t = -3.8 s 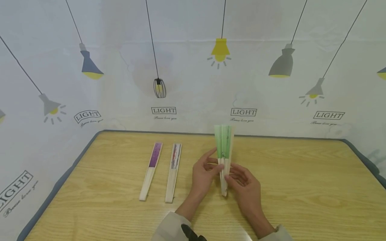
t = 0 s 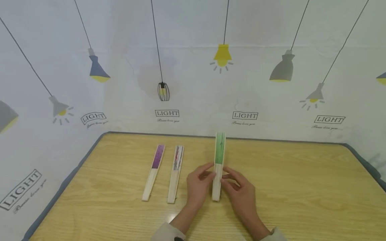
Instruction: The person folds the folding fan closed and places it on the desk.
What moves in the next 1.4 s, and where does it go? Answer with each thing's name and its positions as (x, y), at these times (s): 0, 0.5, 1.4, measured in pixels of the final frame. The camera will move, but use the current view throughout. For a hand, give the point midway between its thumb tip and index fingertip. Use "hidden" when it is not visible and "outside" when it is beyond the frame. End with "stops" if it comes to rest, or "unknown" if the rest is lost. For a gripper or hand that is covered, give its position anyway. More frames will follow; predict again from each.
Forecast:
green folding fan: (218, 166) (210, 172) (201, 174)
left hand: (215, 166) (207, 171) (198, 173)
right hand: (221, 171) (213, 174) (202, 176)

